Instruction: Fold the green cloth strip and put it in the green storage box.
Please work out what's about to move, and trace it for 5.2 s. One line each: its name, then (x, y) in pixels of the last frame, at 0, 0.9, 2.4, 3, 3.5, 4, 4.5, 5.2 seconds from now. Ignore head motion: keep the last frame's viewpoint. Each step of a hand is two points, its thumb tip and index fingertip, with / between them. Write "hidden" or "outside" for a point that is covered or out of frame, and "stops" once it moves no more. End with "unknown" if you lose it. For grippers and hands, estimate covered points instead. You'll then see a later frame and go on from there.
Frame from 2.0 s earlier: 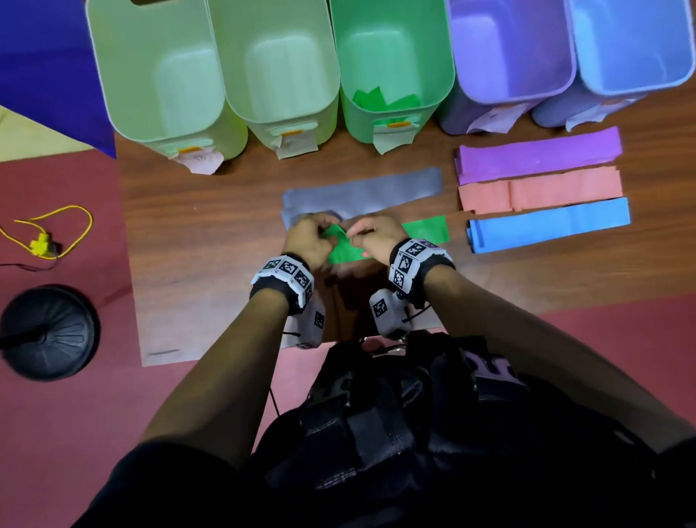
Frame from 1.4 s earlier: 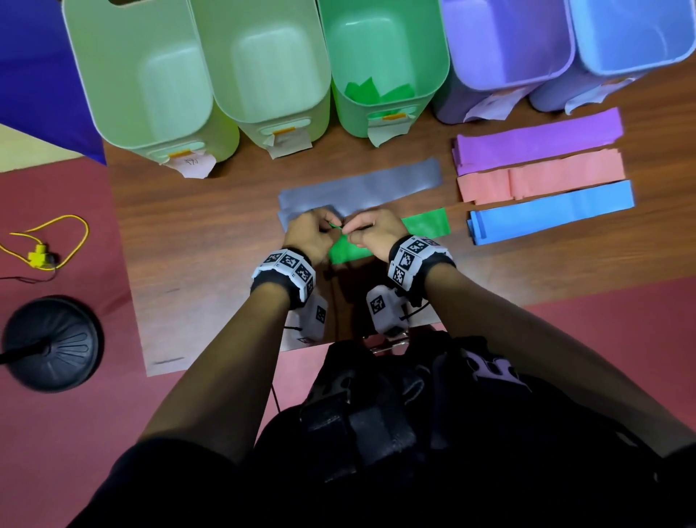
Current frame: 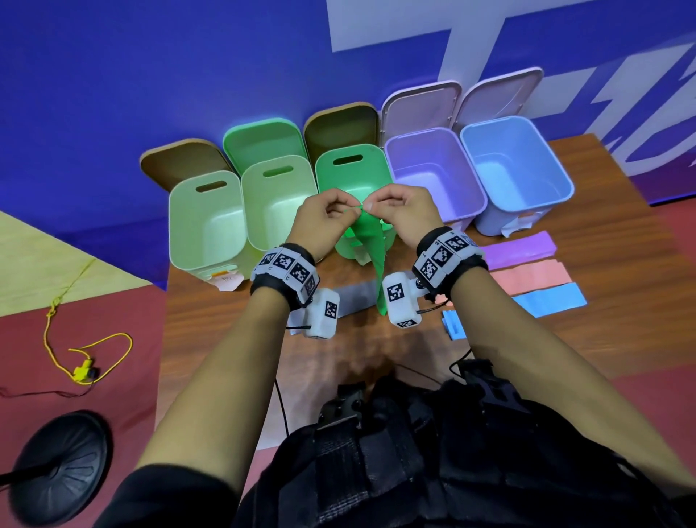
green cloth strip: (374, 246) (368, 239) (367, 228) (360, 225) (356, 222) (359, 228) (362, 219) (364, 216)
left hand: (356, 212)/(357, 208) (356, 198)/(355, 194) (361, 199)/(358, 188) (361, 199)/(360, 188) (359, 203)/(357, 193) (360, 202)/(357, 190) (362, 202)/(357, 195) (361, 196)/(358, 189)
right hand: (366, 208)/(368, 205) (361, 202)/(362, 193) (370, 191)/(372, 189) (377, 188)/(377, 187) (375, 199)/(373, 190) (375, 190)/(374, 185) (371, 197)/(373, 188) (369, 195)/(369, 186)

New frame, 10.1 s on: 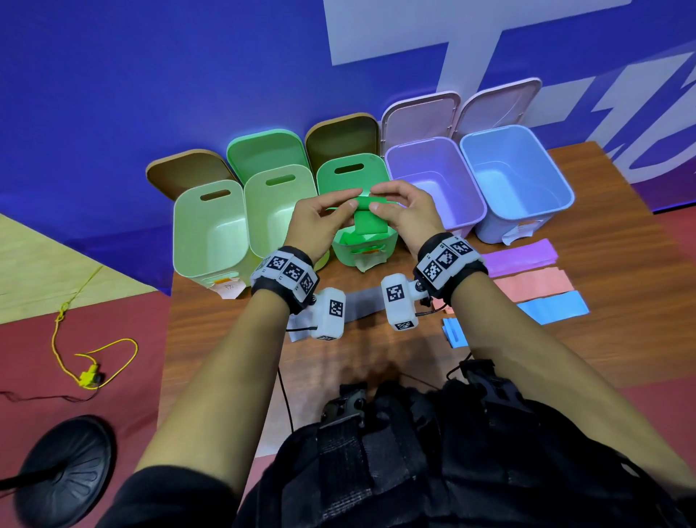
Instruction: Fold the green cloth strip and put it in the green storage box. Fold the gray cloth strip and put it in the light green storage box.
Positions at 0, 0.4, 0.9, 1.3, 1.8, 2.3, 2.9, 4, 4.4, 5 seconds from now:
green cloth strip: (370, 216) (368, 209) (367, 202) (368, 203) (371, 216) (370, 213) (364, 224) (354, 233) hidden hidden
left hand: (353, 205)/(357, 191) (353, 204)/(356, 198) (358, 206)/(358, 198) (372, 223)/(366, 196) (384, 236)/(369, 202) (384, 233)/(366, 199) (350, 236)/(353, 225) (328, 252)/(339, 253) (313, 290)/(313, 296) (287, 319)/(289, 320)
right hand: (367, 205)/(368, 192) (368, 206)/(368, 192) (371, 207)/(373, 192) (375, 204)/(385, 190) (374, 208)/(383, 196) (372, 216)/(377, 214) (375, 230)/(368, 220) (365, 241)/(359, 238) (332, 285)/(328, 284) (309, 312)/(303, 313)

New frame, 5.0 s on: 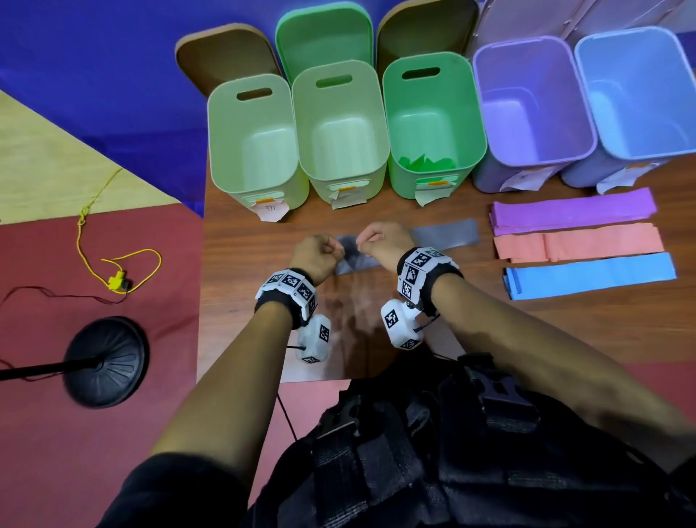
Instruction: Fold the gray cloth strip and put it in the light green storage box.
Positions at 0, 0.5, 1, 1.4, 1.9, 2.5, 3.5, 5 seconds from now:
gray cloth strip: (419, 238) (406, 240) (405, 241) (407, 239) (416, 238) (374, 230) (352, 208) (346, 194)
left hand: (337, 252)/(339, 253) (329, 266)/(332, 261) (330, 267)/(338, 253) (344, 263)/(348, 253) (353, 236)/(352, 236) (351, 211)/(347, 207) (337, 178)/(337, 169) (340, 164)/(341, 153)
right hand: (364, 247)/(358, 248) (354, 258)/(349, 256) (351, 269)/(347, 260) (356, 268)/(345, 259) (370, 235)/(360, 234) (368, 201)/(362, 201) (353, 165)/(353, 172) (354, 165)/(356, 153)

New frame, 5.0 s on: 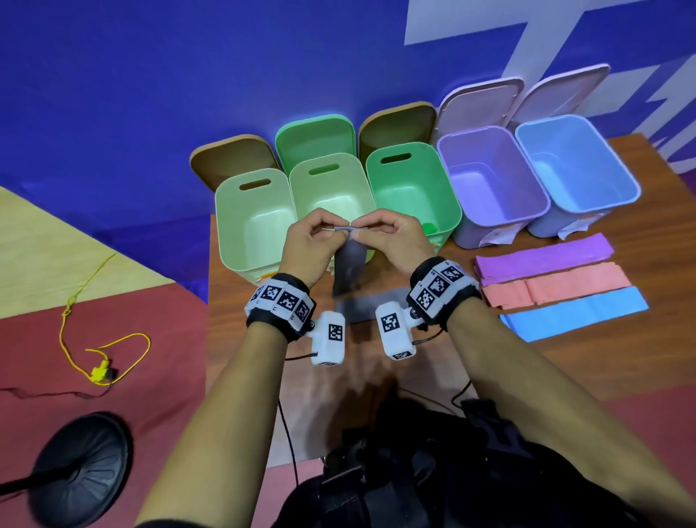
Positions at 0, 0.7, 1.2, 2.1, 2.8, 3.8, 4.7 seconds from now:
gray cloth strip: (349, 262) (349, 255) (353, 264) (359, 259) (352, 255) (352, 251) (354, 245)
left hand: (342, 238)/(344, 229) (340, 232)/(338, 224) (337, 233)/(335, 227) (346, 231)/(345, 224) (349, 231)/(346, 221) stops
right hand: (355, 238)/(356, 228) (351, 226)/(352, 222) (349, 228)/(350, 222) (359, 233)/(359, 220) (357, 225)/(357, 216) (362, 219)/(362, 212) (362, 222)/(361, 213)

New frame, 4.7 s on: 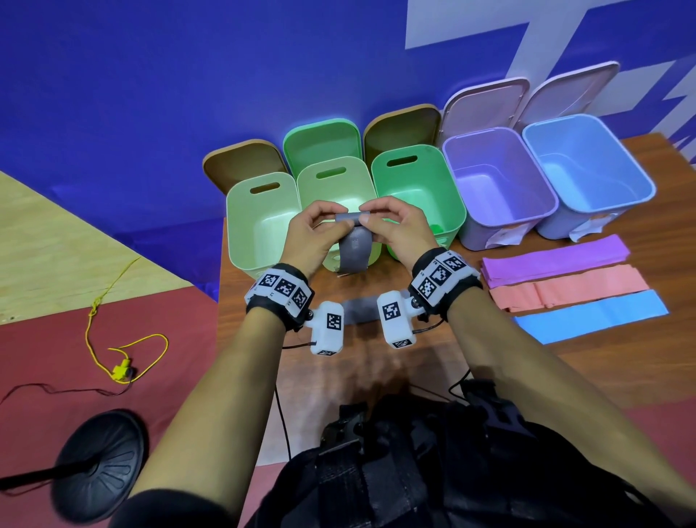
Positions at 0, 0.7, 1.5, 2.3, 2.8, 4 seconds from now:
gray cloth strip: (355, 242) (361, 239) (362, 238) (363, 236) (362, 237) (360, 225)

